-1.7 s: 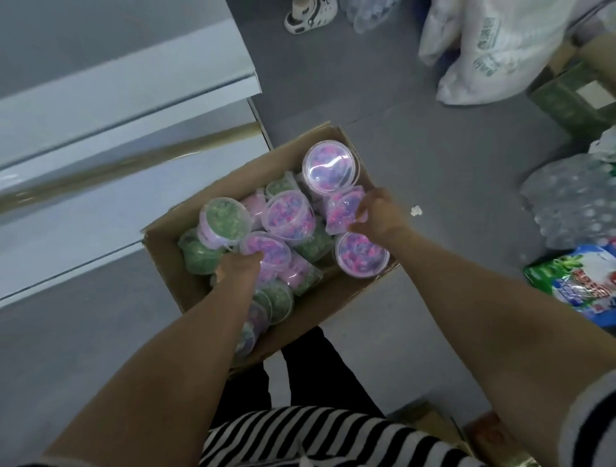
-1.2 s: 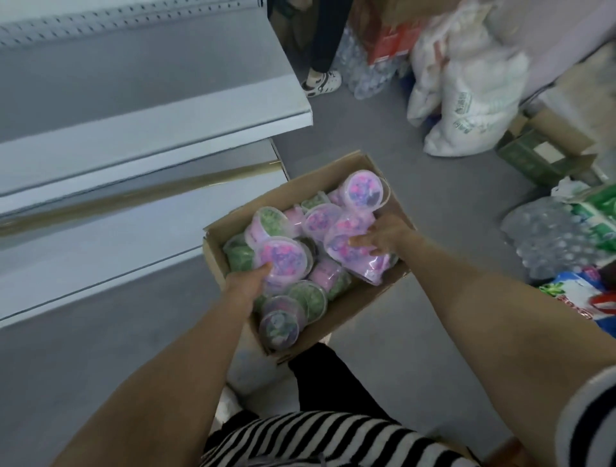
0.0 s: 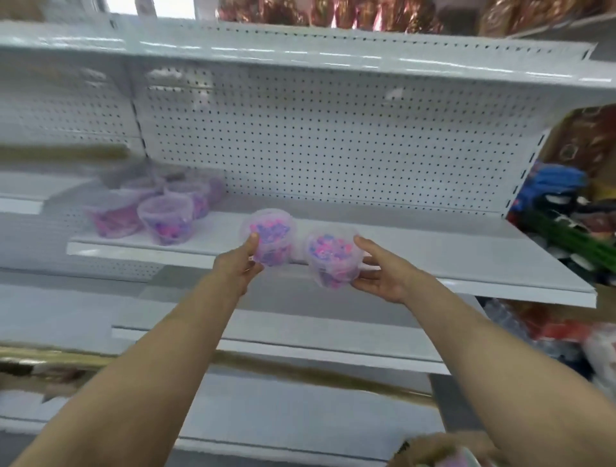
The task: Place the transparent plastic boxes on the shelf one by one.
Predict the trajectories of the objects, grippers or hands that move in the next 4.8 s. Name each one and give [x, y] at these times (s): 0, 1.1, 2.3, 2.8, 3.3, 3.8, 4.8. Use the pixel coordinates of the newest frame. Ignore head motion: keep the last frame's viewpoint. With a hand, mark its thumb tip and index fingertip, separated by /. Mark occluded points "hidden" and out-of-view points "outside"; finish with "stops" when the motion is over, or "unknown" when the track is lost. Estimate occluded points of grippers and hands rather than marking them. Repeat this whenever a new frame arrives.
clear tub of pink and purple pods: [269, 237] [253, 200] [252, 189] [252, 187] [243, 188] stops
clear tub of pink and purple pods: [334, 258] [294, 209] [275, 189] [274, 187] [282, 193] stops
left hand: [259, 232]/[258, 248] [251, 189]/[232, 190] [251, 184]/[245, 180] [251, 184]/[245, 179] [275, 162]/[267, 158] [370, 215]/[356, 203] [533, 414]/[500, 398]
right hand: [352, 240]/[354, 256] [303, 192]/[314, 205] [272, 193]/[280, 187] [272, 188]/[283, 177] [299, 166]/[313, 160] [414, 233]/[437, 222] outside

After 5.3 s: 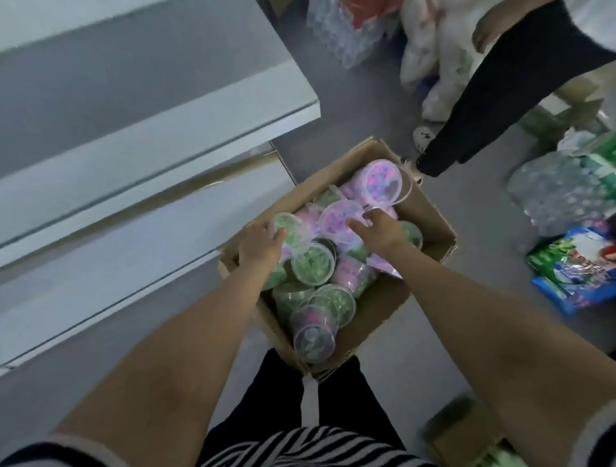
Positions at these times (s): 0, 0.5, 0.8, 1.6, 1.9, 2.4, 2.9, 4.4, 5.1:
clear tub of green pods: [288, 233] [288, 234] [288, 234] [260, 248] [200, 297] outside hidden hidden hidden
clear tub of pink and purple pods: [342, 222] [342, 222] [340, 225] [332, 248] [295, 277] [14, 365] hidden hidden hidden
left hand: [285, 226]/[267, 232] [289, 232]/[275, 251] [290, 235]/[280, 252] [250, 254]/[247, 272] [178, 325]/[182, 329] outside unknown
right hand: [349, 221]/[366, 217] [345, 219]/[365, 209] [345, 226]/[362, 230] [336, 253]/[355, 253] [302, 304]/[314, 284] outside/[56, 369] unknown

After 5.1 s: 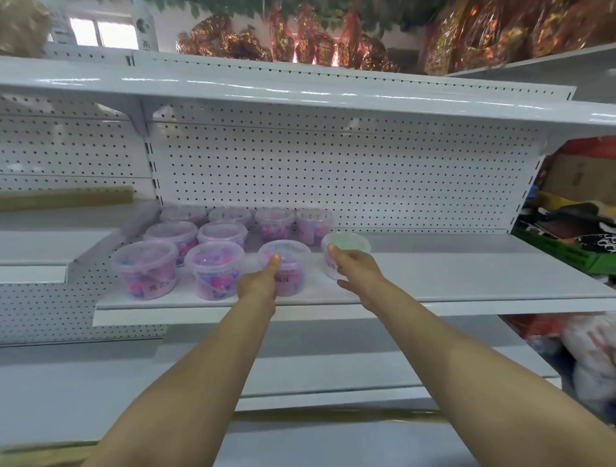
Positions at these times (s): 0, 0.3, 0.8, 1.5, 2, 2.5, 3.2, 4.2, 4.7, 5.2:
clear tub of green pods: [345, 252] [346, 250] [341, 254] [320, 241] [333, 241] stops
clear tub of pink and purple pods: [285, 267] [285, 266] [286, 261] [277, 242] [270, 239] stops
left hand: [277, 253]/[267, 274] [283, 252]/[273, 273] [293, 262]/[284, 251] [288, 241]/[273, 232] [337, 232]/[315, 219] [517, 267]/[476, 259] outside outside outside outside
right hand: [330, 245]/[333, 256] [327, 243]/[329, 253] [340, 260]/[343, 249] [323, 244]/[329, 228] [368, 242]/[379, 223] [558, 280]/[563, 266] outside outside outside outside

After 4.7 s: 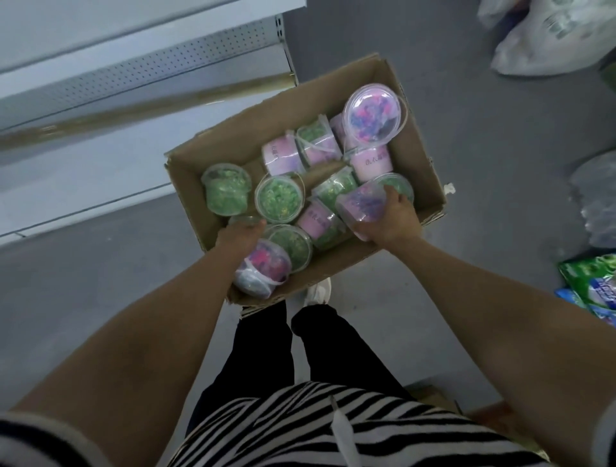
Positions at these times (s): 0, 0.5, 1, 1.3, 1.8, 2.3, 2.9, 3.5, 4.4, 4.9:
clear tub of pink and purple pods: [262, 269] [265, 263] [181, 232] outside hidden hidden hidden hidden hidden hidden
clear tub of pink and purple pods: [364, 207] [351, 204] [259, 195] outside hidden hidden hidden hidden hidden hidden
left hand: [265, 217]/[255, 229] [263, 264]/[238, 267] [167, 245]/[174, 247] outside unknown
right hand: [350, 223]/[387, 186] [344, 202]/[383, 191] [253, 194]/[297, 197] outside/[56, 209] unknown

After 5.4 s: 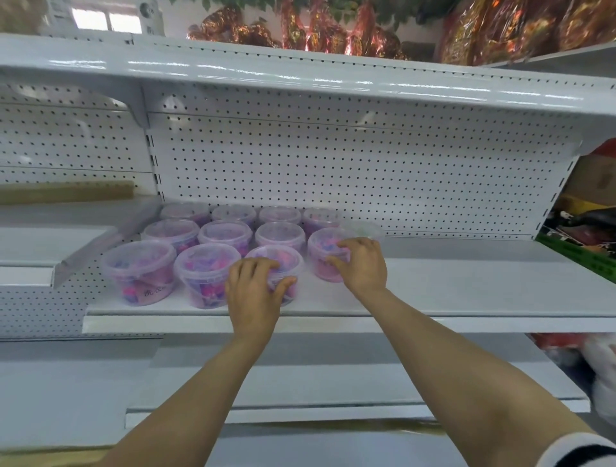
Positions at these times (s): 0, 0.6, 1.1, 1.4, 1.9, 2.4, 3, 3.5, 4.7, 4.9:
left hand: [291, 280]/[275, 268] [289, 280]/[273, 266] [372, 272]/[352, 243] [597, 335]/[546, 302] outside outside outside outside outside outside
right hand: [330, 259]/[338, 245] [333, 254]/[342, 233] [426, 270]/[439, 238] outside outside outside outside outside outside outside

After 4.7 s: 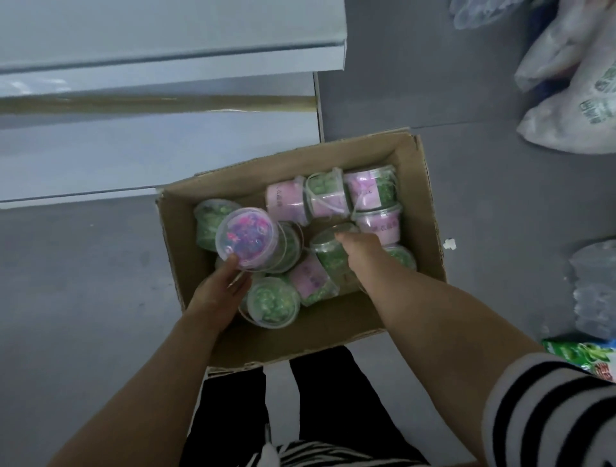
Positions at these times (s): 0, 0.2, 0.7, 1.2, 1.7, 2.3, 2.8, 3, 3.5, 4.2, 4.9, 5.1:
clear tub of pink and purple pods: [248, 239] [249, 240] [92, 215] hidden hidden hidden hidden hidden hidden hidden hidden hidden
clear tub of green pods: [334, 247] [335, 243] [258, 237] hidden hidden hidden hidden hidden hidden hidden hidden hidden
left hand: [240, 256]/[244, 257] [237, 256]/[242, 258] [38, 244]/[54, 256] unknown
right hand: [334, 229]/[349, 243] [334, 238]/[347, 253] [243, 245]/[270, 254] unknown

